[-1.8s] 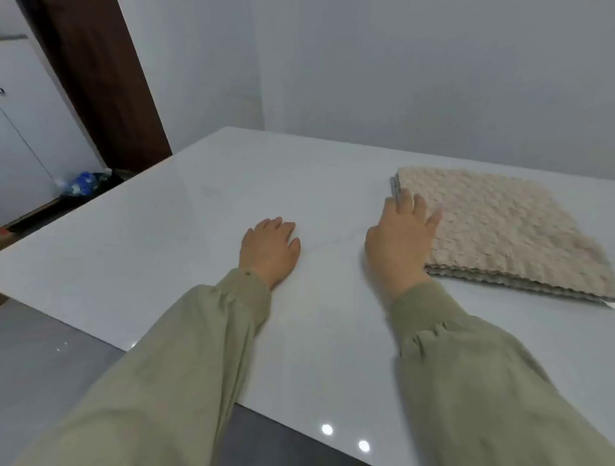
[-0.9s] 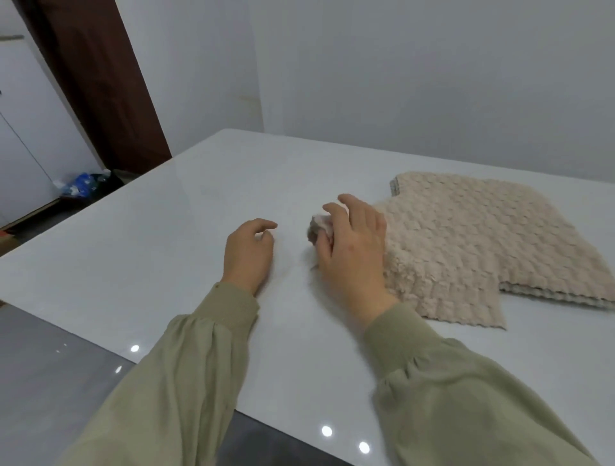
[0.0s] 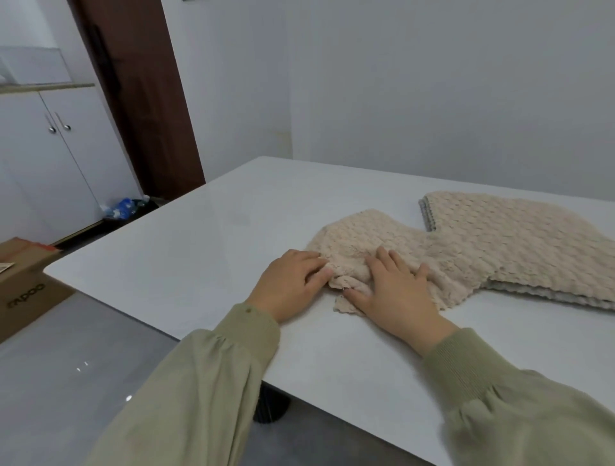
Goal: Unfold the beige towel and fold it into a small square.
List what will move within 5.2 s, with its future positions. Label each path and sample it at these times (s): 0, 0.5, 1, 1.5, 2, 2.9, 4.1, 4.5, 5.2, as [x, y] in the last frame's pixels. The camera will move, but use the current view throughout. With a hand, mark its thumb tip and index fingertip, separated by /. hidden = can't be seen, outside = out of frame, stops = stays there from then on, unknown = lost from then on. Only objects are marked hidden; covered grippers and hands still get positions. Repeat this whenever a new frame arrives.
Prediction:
beige textured towel: [394, 245] [364, 243] [368, 249] [350, 258] [351, 268] [317, 254] [332, 270] [340, 286] [335, 292]
left hand: [329, 267]/[331, 260] [319, 270]/[319, 269] [311, 285]/[317, 254] [253, 253]/[263, 242] [319, 284]/[318, 261] [330, 262]/[319, 286] [348, 292]/[330, 289] [308, 254]/[301, 230] [265, 224]/[264, 218]
right hand: [342, 285]/[365, 249] [371, 262]/[372, 232] [369, 285]/[357, 265] [426, 250]/[417, 229] [367, 318]/[371, 297] [346, 304]/[364, 264] [375, 303]/[374, 274] [372, 281]/[377, 261] [389, 235]/[395, 225]

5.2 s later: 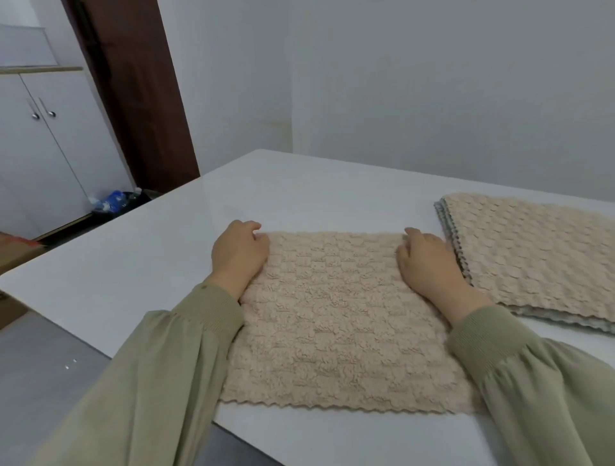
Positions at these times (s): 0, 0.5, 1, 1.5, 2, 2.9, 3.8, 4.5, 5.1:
beige textured towel: [341, 312] [345, 310] [347, 250] [345, 263] [349, 273] [354, 285] [346, 282] [358, 277] [360, 279]
left hand: [260, 229]/[259, 221] [268, 237]/[265, 231] [251, 207]/[265, 203] [252, 252]/[268, 248] [302, 290]/[303, 284] [298, 302]/[292, 311] [294, 294]/[295, 261] [355, 262]/[353, 236] [364, 261]/[354, 230]
right hand: [404, 244]/[409, 232] [429, 240]/[416, 238] [432, 189]/[415, 189] [445, 247]/[430, 236] [413, 293]/[411, 286] [444, 284]/[437, 283] [372, 254]/[371, 226] [385, 267]/[383, 244] [407, 240]/[407, 254]

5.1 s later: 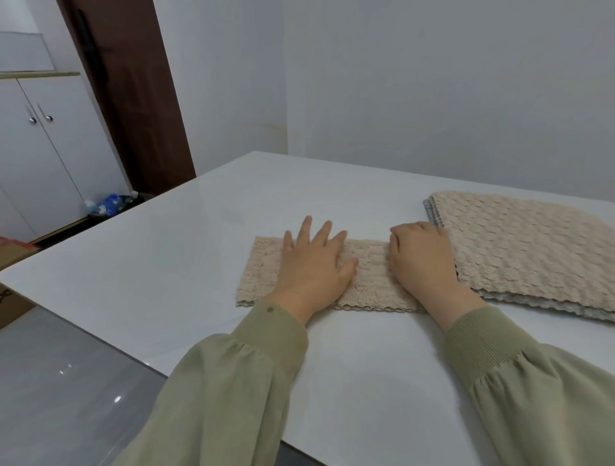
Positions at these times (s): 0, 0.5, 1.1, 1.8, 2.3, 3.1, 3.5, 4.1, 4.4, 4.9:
beige textured towel: [351, 273] [359, 272] [357, 273] [330, 252] [377, 300] [364, 307] [370, 307] [374, 309] [379, 310] [371, 310]
left hand: [354, 254]/[345, 226] [357, 262]/[346, 230] [349, 245]/[354, 241] [316, 229]/[299, 237] [345, 255]/[341, 281] [313, 241]/[317, 226] [348, 286]/[355, 275] [359, 307]/[358, 277] [370, 332]/[369, 287] [368, 330]/[364, 283]
right hand: [395, 234]/[396, 249] [394, 238]/[388, 239] [377, 236]/[367, 230] [385, 237]/[383, 238] [419, 228]/[413, 226] [399, 231]/[398, 225] [409, 270]/[409, 277] [418, 290]/[438, 319] [420, 289]/[442, 317] [408, 294]/[404, 265]

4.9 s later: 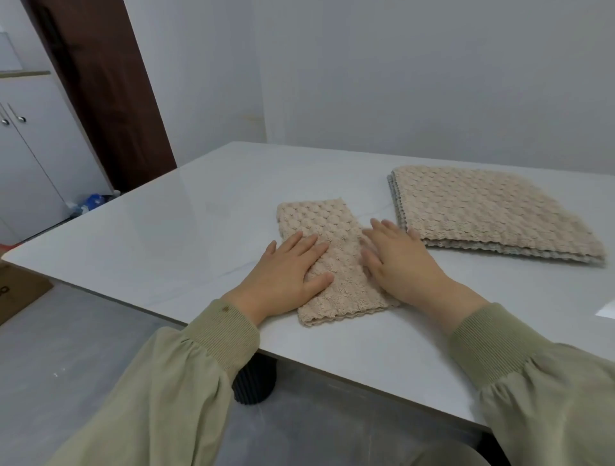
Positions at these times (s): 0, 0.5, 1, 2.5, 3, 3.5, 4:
beige textured towel: [334, 259] [332, 262] [335, 267] [321, 218] [323, 231] [322, 233] [317, 232]
left hand: [331, 272]/[328, 238] [283, 220]/[275, 215] [281, 203]/[281, 212] [292, 198]/[292, 206] [288, 236]/[294, 228] [295, 247]/[304, 239] [280, 216]/[283, 213]
right hand: [363, 243]/[361, 222] [352, 213]/[349, 209] [348, 204]/[344, 198] [359, 194]/[349, 198] [362, 238]/[356, 233] [363, 220]/[360, 206] [315, 227]/[320, 206]

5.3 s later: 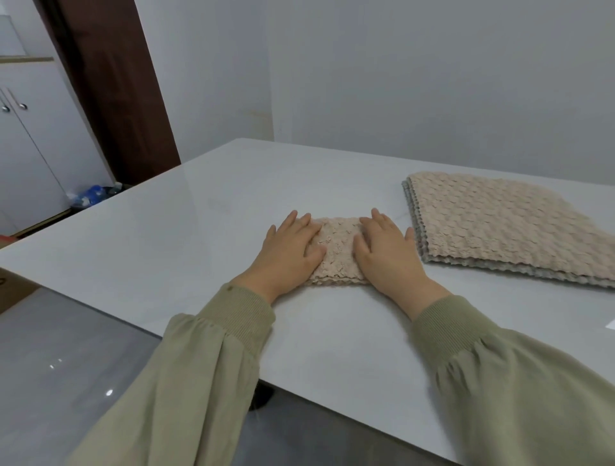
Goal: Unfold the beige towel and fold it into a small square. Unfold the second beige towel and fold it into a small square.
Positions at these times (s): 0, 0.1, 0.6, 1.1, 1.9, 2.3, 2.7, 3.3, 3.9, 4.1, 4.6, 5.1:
beige textured towel: [338, 250] [348, 248] [335, 242] [262, 201] [200, 172] stops
beige textured towel: [502, 221] [502, 221] [502, 221] [502, 221] [502, 221] [502, 221] [502, 221] [513, 225] [457, 221] [433, 229] [372, 225] [356, 223]
left hand: [322, 242]/[319, 220] [333, 247]/[332, 228] [320, 273]/[323, 267] [232, 225]/[239, 217] [172, 184]/[182, 178] [219, 186]/[224, 178] [287, 205]/[287, 192] [327, 240]/[325, 219] [312, 227]/[315, 216] [273, 215]/[285, 208] [272, 204]/[282, 201] [284, 234]/[282, 222]
right hand: [359, 231]/[362, 214] [373, 232]/[376, 215] [361, 278]/[359, 254] [270, 224]/[269, 215] [202, 191]/[207, 178] [245, 192]/[249, 182] [333, 221]/[330, 207] [423, 210]/[425, 202] [384, 175]/[382, 179] [332, 227]/[352, 202] [326, 244]/[313, 231] [319, 231]/[330, 209]

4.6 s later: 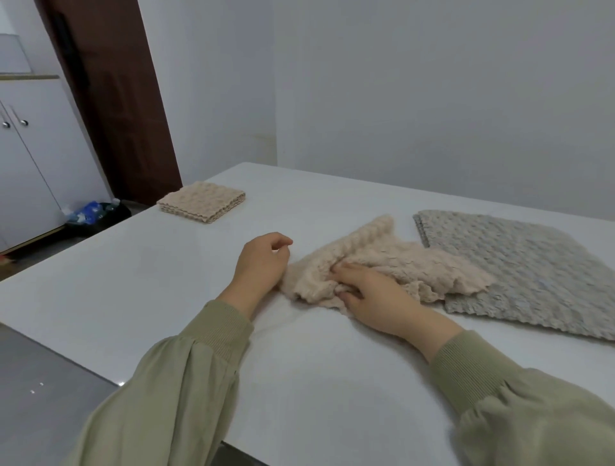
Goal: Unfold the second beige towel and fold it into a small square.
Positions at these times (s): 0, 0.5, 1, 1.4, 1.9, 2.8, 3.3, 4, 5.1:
beige textured towel: [384, 263] [368, 261] [338, 260] [334, 255] [333, 254] [328, 268] [323, 272] [330, 294] [334, 287]
left hand: [282, 245]/[292, 240] [295, 278]/[292, 263] [255, 245]/[260, 242] [331, 297]/[333, 263] [300, 266]/[309, 250] [320, 275]/[323, 295] [282, 259]/[280, 272] [271, 241]/[270, 240] [247, 212]/[259, 219]
right hand: [340, 290]/[326, 274] [333, 275]/[343, 249] [350, 263]/[357, 246] [350, 291]/[353, 259] [363, 285]/[365, 264] [388, 257]/[389, 275] [371, 271]/[391, 295] [336, 261]/[358, 280] [385, 217]/[385, 222]

